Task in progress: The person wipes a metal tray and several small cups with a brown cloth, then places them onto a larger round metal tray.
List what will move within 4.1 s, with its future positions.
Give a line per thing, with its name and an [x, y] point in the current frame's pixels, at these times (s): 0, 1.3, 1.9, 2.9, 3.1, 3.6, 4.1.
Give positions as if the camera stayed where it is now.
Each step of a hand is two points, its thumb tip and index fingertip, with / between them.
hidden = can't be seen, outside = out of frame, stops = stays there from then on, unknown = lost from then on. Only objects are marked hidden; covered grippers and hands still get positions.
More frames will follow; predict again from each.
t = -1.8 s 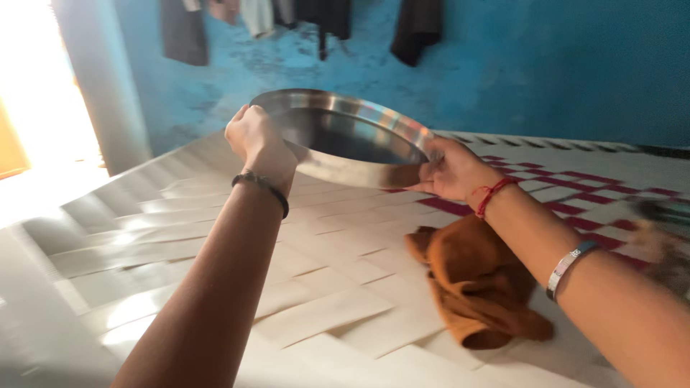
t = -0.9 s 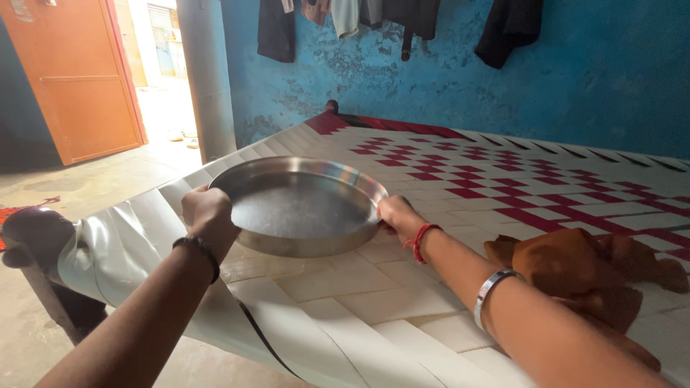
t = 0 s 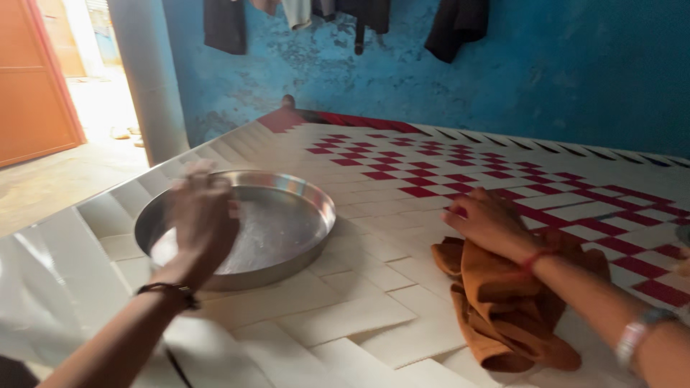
small oval steel tray: outside outside outside outside [617, 180] [497, 190] [492, 201]
brown cloth: [512, 296] [512, 296] [512, 296] [512, 296] [512, 296] [510, 303] [574, 225]
left hand: [227, 204]/[227, 198] [647, 224]/[635, 228] outside [650, 184]/[643, 193] [547, 164]/[546, 167] [425, 167]/[426, 173] [436, 184]/[434, 183]
right hand: [443, 217]/[457, 215] outside outside outside outside [551, 277]/[566, 268] [601, 166]/[599, 172]

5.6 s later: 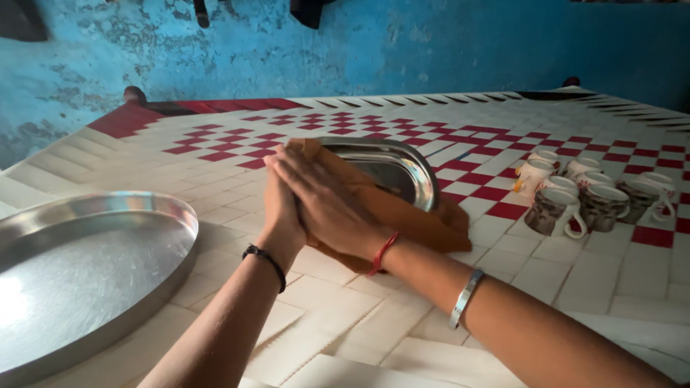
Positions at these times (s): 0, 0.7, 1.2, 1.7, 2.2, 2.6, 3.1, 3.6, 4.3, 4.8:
small oval steel tray: [367, 172] [340, 179] [323, 159] [325, 160] [339, 190] [344, 184] [317, 167] [301, 167] [288, 169] [334, 136]
brown cloth: [388, 216] [401, 225] [402, 216] [371, 228] [390, 230] [391, 230] [378, 245] [395, 236] [358, 245] [392, 220]
left hand: [265, 160]/[297, 154] [280, 139]/[303, 147] [242, 123]/[273, 125] [239, 162]/[265, 153] [317, 168]/[308, 183] [316, 162]/[323, 176] [283, 158]/[296, 167] [238, 136]/[258, 127] [209, 169]/[208, 157] [317, 152]/[285, 118]
right hand: [296, 200]/[272, 159] [359, 148]/[360, 130] [388, 139]/[384, 146] [382, 160]/[378, 166] [386, 148]/[393, 147] [385, 151]/[386, 158] [357, 172]/[362, 181] [366, 168]/[367, 158] [371, 174]/[356, 185] [411, 142]/[388, 148]

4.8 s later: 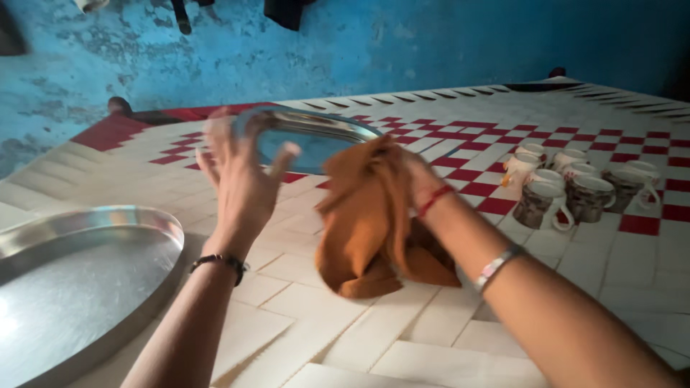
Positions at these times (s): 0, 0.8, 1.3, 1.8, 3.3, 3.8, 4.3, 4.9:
small oval steel tray: [307, 140] [307, 132] [306, 125] [324, 161] [341, 190] [350, 165] [316, 190] [306, 146]
brown cloth: [372, 221] [348, 214] [298, 232] [368, 211] [382, 209] [322, 260] [371, 216] [360, 213]
left hand: [288, 156]/[254, 125] [327, 189]/[326, 172] [316, 179]/[299, 151] [292, 145]/[299, 162] [309, 150]/[332, 151] [260, 138]/[300, 144] [289, 140]/[298, 158] [227, 121]/[253, 126]
right hand: [384, 143]/[362, 149] [357, 122]/[350, 138] [289, 163]/[289, 128] [332, 148]/[330, 136] [372, 126]/[365, 114] [275, 153]/[264, 123] [371, 124]/[366, 135] [328, 167]/[328, 168]

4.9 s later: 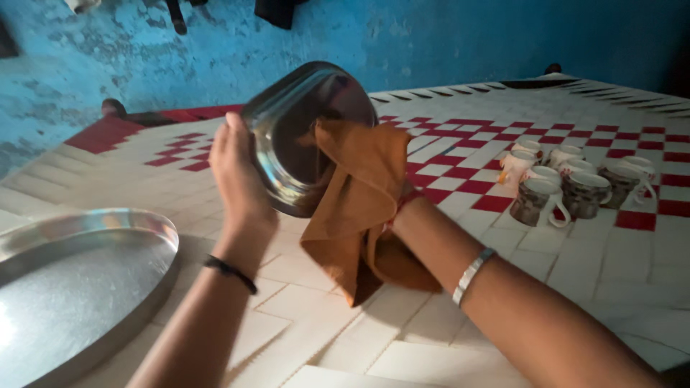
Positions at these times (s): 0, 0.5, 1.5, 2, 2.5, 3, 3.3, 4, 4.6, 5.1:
small oval steel tray: [306, 138] [285, 137] [273, 126] [248, 139] [224, 158] [195, 181] [177, 189] [152, 192] [146, 194] [146, 194]
brown cloth: [361, 205] [335, 233] [427, 249] stops
left hand: [226, 113]/[252, 118] [238, 147]/[239, 145] [291, 153]/[281, 136] [257, 159]/[259, 152] [234, 168]/[239, 168] [228, 193]/[235, 184] [219, 187]/[226, 177] [209, 190]/[210, 178] [205, 177]/[218, 176] [318, 176]/[325, 190]
right hand: [328, 159]/[328, 160] [319, 177]/[314, 180] [347, 139]/[337, 164] [317, 143]/[307, 140] [285, 156]/[276, 156] [257, 164]/[251, 167] [234, 170]/[233, 173] [218, 171]/[225, 167] [210, 184]/[216, 181] [341, 155]/[347, 165]

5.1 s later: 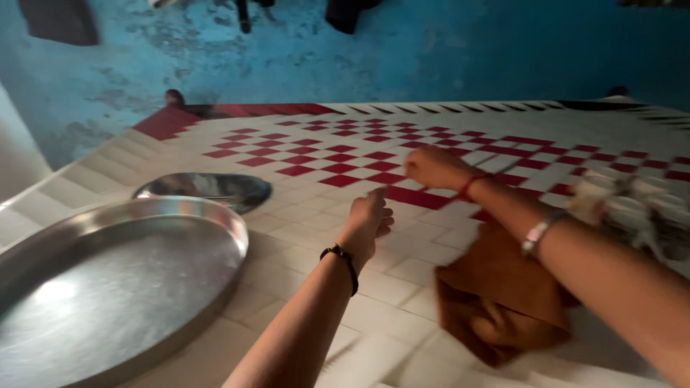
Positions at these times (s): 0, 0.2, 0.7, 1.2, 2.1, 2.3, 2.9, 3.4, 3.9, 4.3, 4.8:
brown cloth: [505, 293] [505, 293] [505, 293] [505, 293] [505, 293] [505, 293] [505, 293] [505, 293] [505, 293] [505, 293] [492, 282]
brown patterned cup: [627, 221] [627, 221] [627, 221] [649, 228] [625, 213] [601, 185] [419, 185] [349, 225] [345, 228] [373, 182] [426, 207]
white cup with red pattern: hidden hidden hidden hidden outside [669, 190] [489, 181] [410, 239] [431, 241] stops
left hand: [383, 189]/[386, 203] [432, 199]/[427, 219] [569, 197]/[556, 193] [632, 245]/[616, 200] [622, 224]/[599, 194] [598, 193]/[577, 166] [420, 205]/[405, 171] [355, 245]/[341, 204] [358, 240]/[335, 214] [397, 188]/[351, 166] [425, 220]/[408, 187]
right hand: [407, 169]/[410, 179] [473, 172]/[470, 175] [599, 178]/[598, 180] [631, 198]/[616, 196] [626, 215]/[604, 192] [601, 193]/[578, 168] [436, 187]/[426, 158] [374, 236]/[363, 203] [411, 217]/[411, 176] [466, 241]/[476, 217] [426, 190]/[420, 183]

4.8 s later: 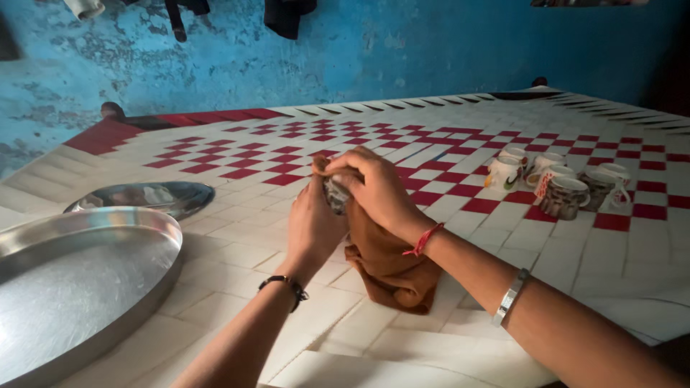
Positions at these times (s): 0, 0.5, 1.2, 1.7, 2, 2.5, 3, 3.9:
brown cloth: [390, 253] [386, 252] [380, 247] [377, 247] [376, 250] [384, 246] [370, 258] [374, 265]
brown patterned cup: [335, 192] [319, 184] [289, 159] [325, 167] [308, 165] [332, 165] [306, 163] [311, 170]
left hand: [340, 205]/[324, 176] [339, 199]/[310, 176] [316, 171]/[275, 139] [332, 183]/[316, 144] [327, 179]/[297, 133] [344, 180]/[321, 133] [288, 139]/[313, 162] [285, 155]/[316, 183]
right hand: [333, 177]/[328, 170] [334, 183]/[327, 178] [326, 169]/[321, 158] [337, 151]/[330, 140] [327, 170]/[319, 158] [352, 148]/[347, 137] [314, 175]/[325, 150] [301, 206]/[274, 173]

